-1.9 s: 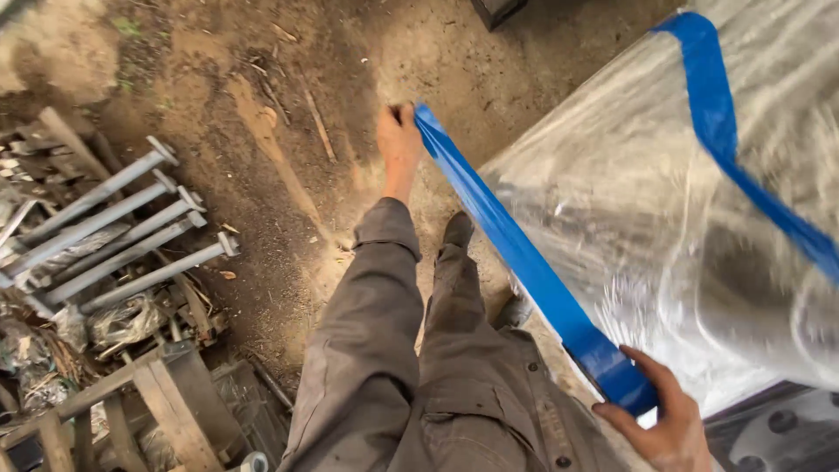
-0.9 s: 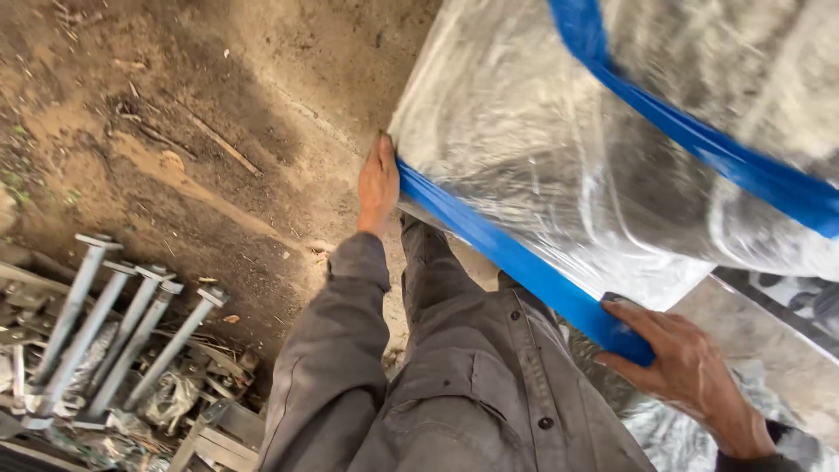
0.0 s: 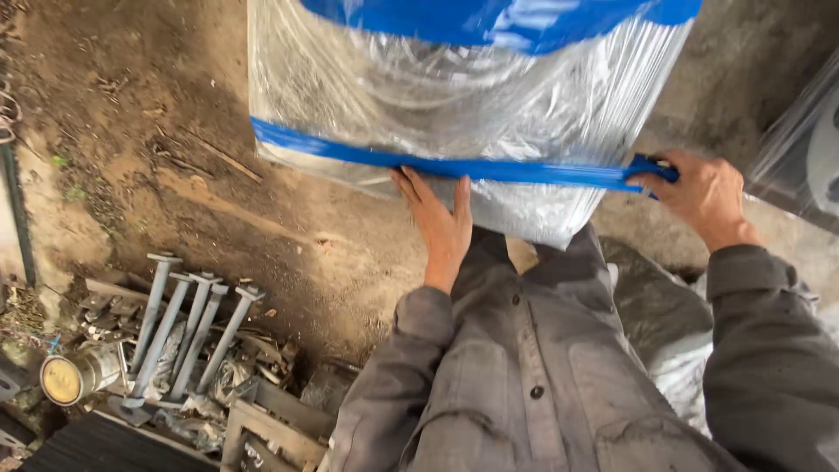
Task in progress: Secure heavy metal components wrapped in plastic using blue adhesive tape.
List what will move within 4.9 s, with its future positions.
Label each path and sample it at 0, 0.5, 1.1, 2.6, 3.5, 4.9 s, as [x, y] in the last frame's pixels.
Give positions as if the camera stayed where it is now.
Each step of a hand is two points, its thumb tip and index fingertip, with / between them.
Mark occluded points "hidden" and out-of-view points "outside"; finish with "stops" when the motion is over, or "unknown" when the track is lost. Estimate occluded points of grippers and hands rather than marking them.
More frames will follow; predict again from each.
blue adhesive tape roll: [653, 173] [632, 181] [622, 202] [631, 279] [708, 435] outside
left hand: [467, 181]/[402, 165] [568, 225]/[567, 186] [589, 209]/[612, 182] [586, 182]/[619, 166] [684, 461]/[696, 434] outside/[774, 462]
right hand: [631, 182]/[657, 164] [615, 180]/[635, 158] [608, 211]/[630, 194] [641, 284]/[653, 281] [735, 464]/[732, 437] outside

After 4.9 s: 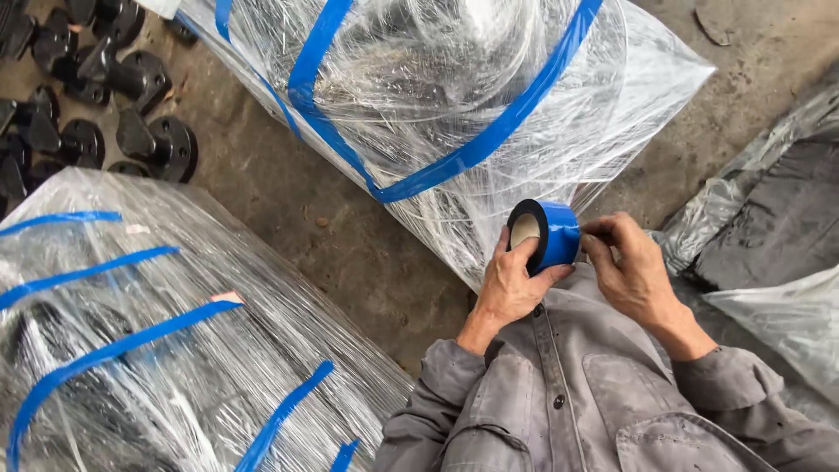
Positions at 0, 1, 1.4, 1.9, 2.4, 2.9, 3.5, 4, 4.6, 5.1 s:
blue adhesive tape roll: [544, 236] [552, 247] [528, 271] [507, 286] [483, 316] [488, 291] [501, 317] [491, 328] [484, 286] [496, 267]
left hand: [571, 271]/[540, 262] [563, 288]/[551, 262] [535, 292]/[519, 282] [514, 310]/[497, 308] [494, 307]/[480, 324] [510, 290]/[489, 313] [506, 301]/[495, 325] [494, 316]/[483, 327] [493, 287]/[480, 280] [503, 261]/[494, 267]
right hand: [585, 246]/[587, 236] [586, 219]/[589, 210] [594, 190]/[599, 181] [557, 118]/[560, 120] [497, 98]/[502, 97] [504, 114]/[516, 107] [465, 87]/[477, 83] [529, 103]/[545, 56] [538, 165]/[590, 86] [509, 285]/[506, 269]

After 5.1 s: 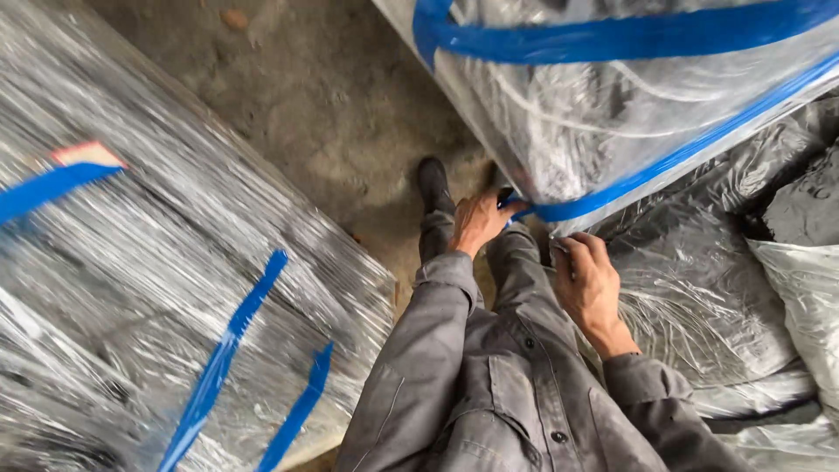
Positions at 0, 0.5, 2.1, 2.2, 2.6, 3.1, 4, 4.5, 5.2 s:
blue adhesive tape roll: [509, 207] [482, 239] [439, 307] [438, 322] [434, 302] [262, 105] outside outside outside
left hand: [526, 207]/[501, 204] [494, 236]/[489, 233] [435, 300]/[412, 287] [434, 304]/[411, 292] [431, 296]/[407, 287] [234, 90]/[223, 89] outside unknown
right hand: [560, 250]/[569, 234] [520, 230]/[521, 230] [585, 222]/[563, 202] [603, 235]/[590, 218] [490, 218]/[481, 197] [471, 84]/[479, 65] outside unknown

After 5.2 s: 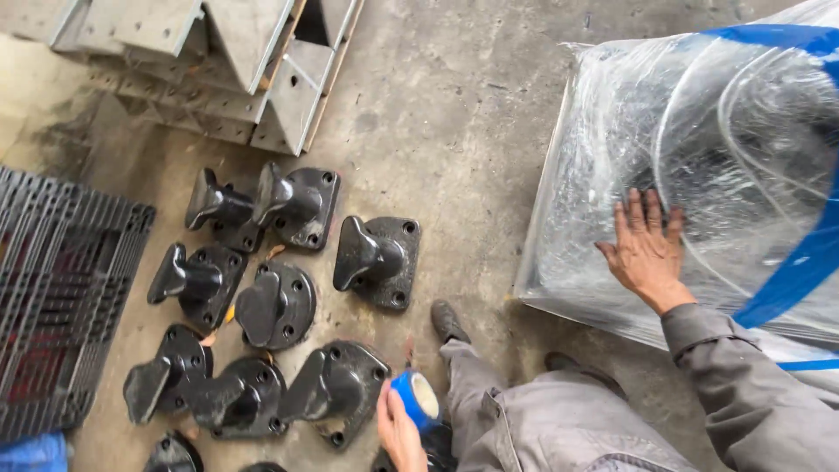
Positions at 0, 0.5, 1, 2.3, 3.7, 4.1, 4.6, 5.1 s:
blue adhesive tape roll: [416, 400] [366, 315] [404, 286] [478, 75] [519, 89] [536, 66] [547, 88] [537, 87]
left hand: [394, 396]/[391, 385] [359, 297]/[359, 289] [391, 267]/[389, 261] [477, 73]/[484, 67] [509, 88]/[555, 63] [522, 64]/[560, 34] [526, 74]/[568, 50] [515, 72]/[553, 60]
right hand: [605, 243]/[622, 203] [554, 314]/[582, 289] [549, 204]/[558, 184] [497, 107]/[510, 114] [518, 103]/[525, 106] [514, 93]/[536, 98] [511, 101]/[541, 114] [501, 108]/[519, 115]

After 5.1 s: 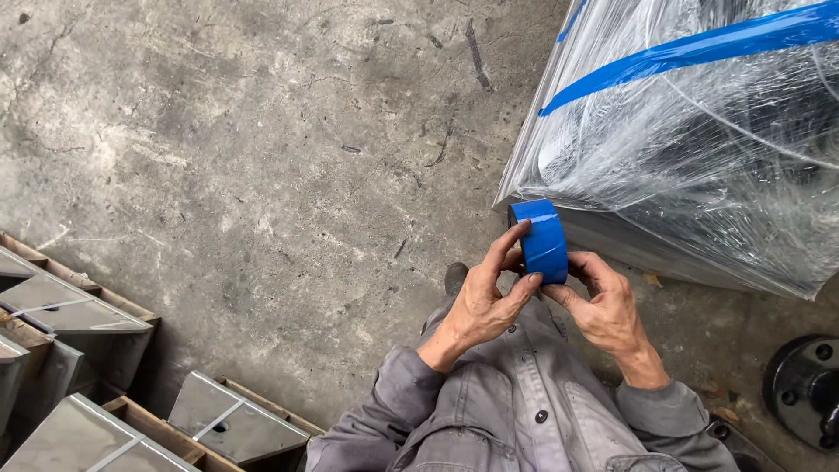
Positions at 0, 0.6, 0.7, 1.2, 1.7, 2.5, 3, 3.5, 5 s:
blue adhesive tape roll: [539, 241] [519, 249] [511, 237] [511, 235] [506, 233] [506, 235] [485, 244] [699, 374] outside
left hand: [538, 283]/[523, 221] [508, 258]/[524, 255] [513, 262]/[523, 254] [522, 271]/[528, 257] [517, 268]/[524, 253] [521, 276]/[524, 259] [487, 278]/[487, 268] [665, 383]/[656, 357] outside
right hand: [547, 290]/[555, 263] [542, 302]/[542, 273] [557, 280]/[557, 263] [549, 264]/[548, 258] [549, 263]/[550, 253] [546, 265]/[549, 264] [520, 279]/[530, 276] [726, 428]/[734, 424] outside

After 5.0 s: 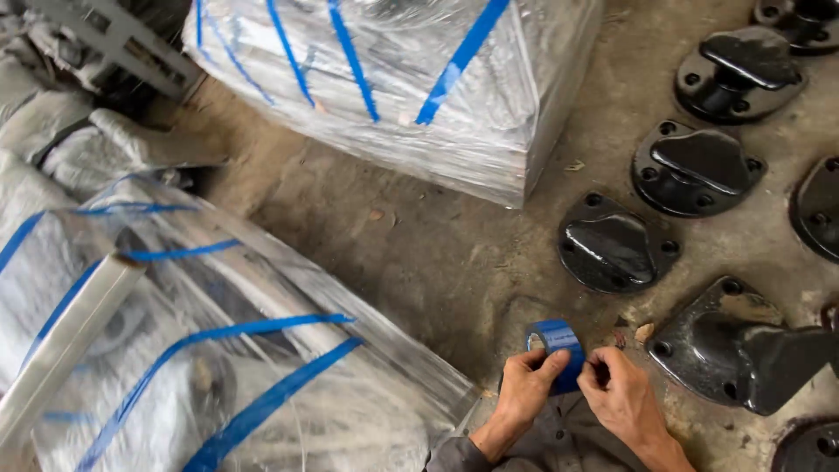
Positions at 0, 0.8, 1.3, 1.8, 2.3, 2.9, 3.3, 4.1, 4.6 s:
blue adhesive tape roll: [554, 355] [570, 177] [653, 51] outside outside outside outside outside outside
left hand: [565, 357]/[569, 365] [580, 169]/[583, 183] [644, 48]/[648, 64] [682, 0]/[693, 17] outside outside outside outside outside
right hand: [586, 370]/[595, 362] [592, 189]/[600, 188] [687, 54]/[690, 53] outside outside outside outside outside outside

